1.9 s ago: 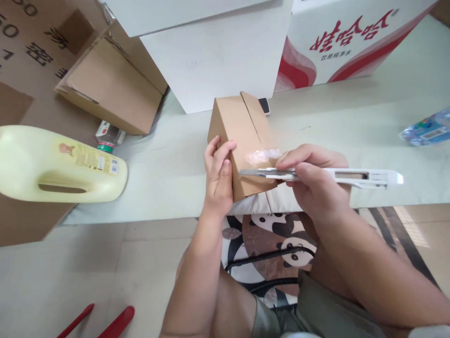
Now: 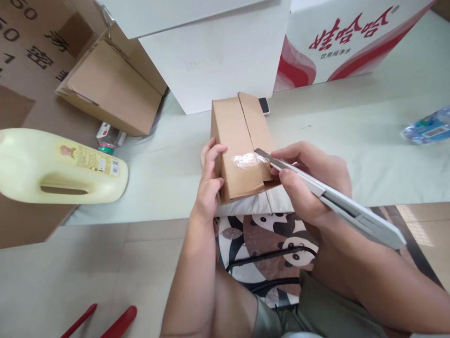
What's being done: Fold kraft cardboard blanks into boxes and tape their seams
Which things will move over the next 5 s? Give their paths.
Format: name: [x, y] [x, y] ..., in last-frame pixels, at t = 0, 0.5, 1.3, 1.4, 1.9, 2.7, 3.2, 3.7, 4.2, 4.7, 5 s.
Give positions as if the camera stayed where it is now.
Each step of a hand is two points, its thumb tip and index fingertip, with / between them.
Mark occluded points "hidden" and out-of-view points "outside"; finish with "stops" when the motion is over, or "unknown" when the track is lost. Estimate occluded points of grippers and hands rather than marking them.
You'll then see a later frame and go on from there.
taped kraft cardboard box: [240, 146] [239, 145] [239, 144] [240, 143] [239, 144] [240, 143] [241, 143] [241, 139] [213, 151] [200, 151] [217, 146]
white utility knife: [327, 195] [303, 201] hidden hidden hidden hidden hidden [324, 182] [271, 171] [286, 132] [286, 132]
left hand: [222, 172]/[224, 149] [215, 164]/[224, 148] [218, 179]/[218, 160] [222, 187]/[220, 173] [225, 180]/[226, 176] [220, 177]/[225, 183] [220, 188]/[200, 190] [236, 178]/[245, 175] [194, 167]/[188, 153] [160, 163]/[165, 158] [188, 165]/[194, 164]
right hand: [278, 173]/[270, 167] [266, 176]/[263, 172] [270, 189]/[266, 160] [265, 190]/[261, 162] [269, 186]/[262, 162] [272, 185]/[262, 162] [272, 184]/[262, 160] [317, 171]/[278, 150] [275, 171]/[266, 150] [246, 193]/[235, 174] [249, 187]/[243, 149]

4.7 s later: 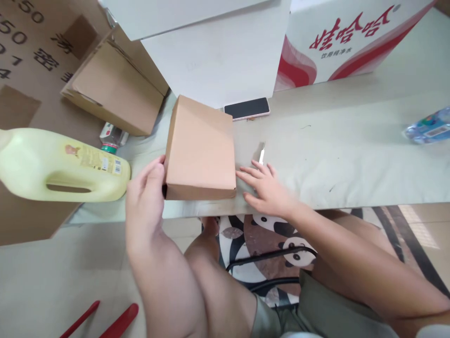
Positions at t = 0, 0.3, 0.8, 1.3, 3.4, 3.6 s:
taped kraft cardboard box: [201, 150] [217, 145] [229, 144] [208, 164] [224, 136] [229, 138]
left hand: [161, 162]/[167, 157] [189, 164]/[195, 163] [205, 169]/[200, 165] [206, 169]/[213, 156] [194, 161]/[199, 158] [190, 166]/[202, 164]
right hand: [246, 192]/[235, 174] [249, 186]/[243, 148] [250, 188]/[239, 164] [245, 190]/[240, 186] [257, 165]/[261, 134] [260, 163]/[257, 147]

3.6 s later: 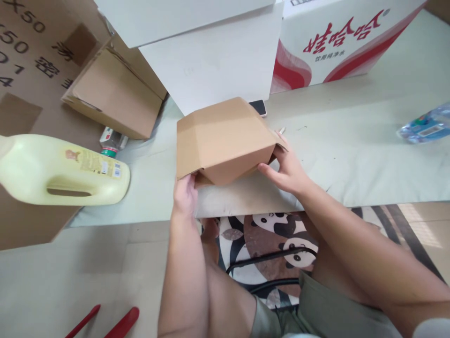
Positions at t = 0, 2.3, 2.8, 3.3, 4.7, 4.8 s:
taped kraft cardboard box: [225, 141] [255, 229] [224, 183] [214, 168] [250, 191] [250, 193]
right hand: [255, 165]/[253, 149] [265, 172]/[283, 172] [298, 135]/[281, 148] [270, 158]/[272, 152] [299, 142]/[282, 152] [299, 143]/[282, 151]

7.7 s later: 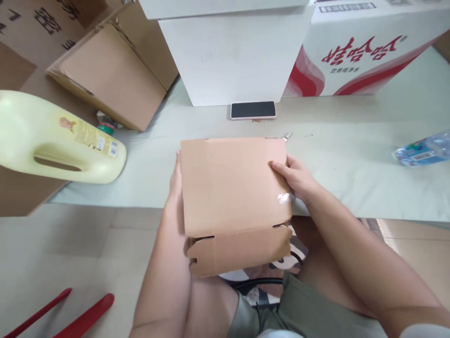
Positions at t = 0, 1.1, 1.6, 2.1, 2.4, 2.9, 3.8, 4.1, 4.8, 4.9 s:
taped kraft cardboard box: [236, 199] [323, 93] [400, 39] outside outside outside hidden hidden hidden hidden
taped kraft cardboard box: [109, 80] [109, 80] [109, 80] [109, 80] [109, 80] [109, 80] [217, 157] [248, 183] [234, 189] [240, 193]
left hand: [188, 149]/[200, 161] [163, 151]/[184, 150] [185, 148]/[199, 153] [183, 146]/[196, 152] [168, 152]/[184, 158] [102, 176]/[118, 180] [67, 188]/[89, 183] [144, 159]/[154, 150] [167, 129]/[182, 144] [185, 132]/[192, 141]
right hand: [268, 162]/[267, 159] [427, 147]/[436, 153] unknown

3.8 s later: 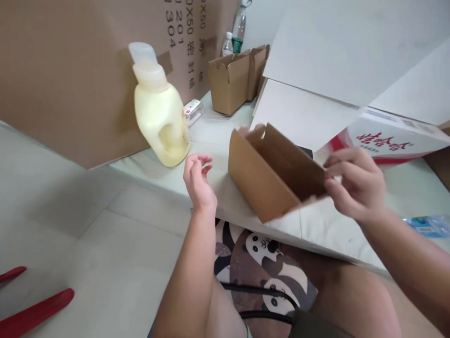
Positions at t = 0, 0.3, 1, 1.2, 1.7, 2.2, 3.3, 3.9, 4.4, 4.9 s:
taped kraft cardboard box: [276, 174] [299, 202] [285, 204] [292, 208] [297, 209] [291, 208] [282, 184] [291, 179] [286, 176] [280, 176]
left hand: [199, 157]/[208, 160] [270, 158]/[273, 154] [288, 145]/[288, 157] [311, 151]/[291, 157] [300, 158]/[288, 158] [291, 169]/[292, 168] [274, 166]/[271, 175] [286, 185]/[280, 200] [298, 171]/[288, 154] [310, 179]/[305, 170]
right hand: [318, 177]/[322, 184] [374, 214]/[349, 208] [349, 218]/[352, 199] [358, 233]/[363, 202] [361, 226]/[357, 204] [359, 218]/[345, 206] [346, 197]/[333, 177] [352, 203]/[333, 183] [338, 204]/[323, 181] [306, 193]/[301, 185]

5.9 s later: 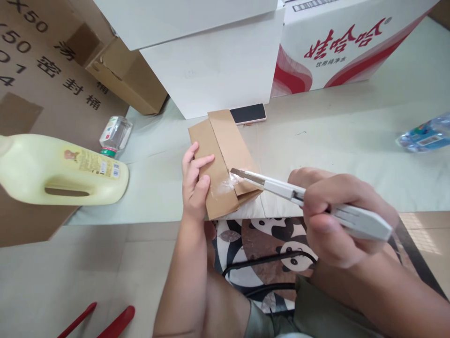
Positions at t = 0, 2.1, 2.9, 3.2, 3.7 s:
white utility knife: [309, 200] [316, 210] [265, 207] [272, 217] [278, 215]
right hand: [309, 217]/[304, 221] [313, 219]/[313, 239] [268, 226]/[271, 241] [277, 241]/[280, 257] [277, 235]/[285, 255]

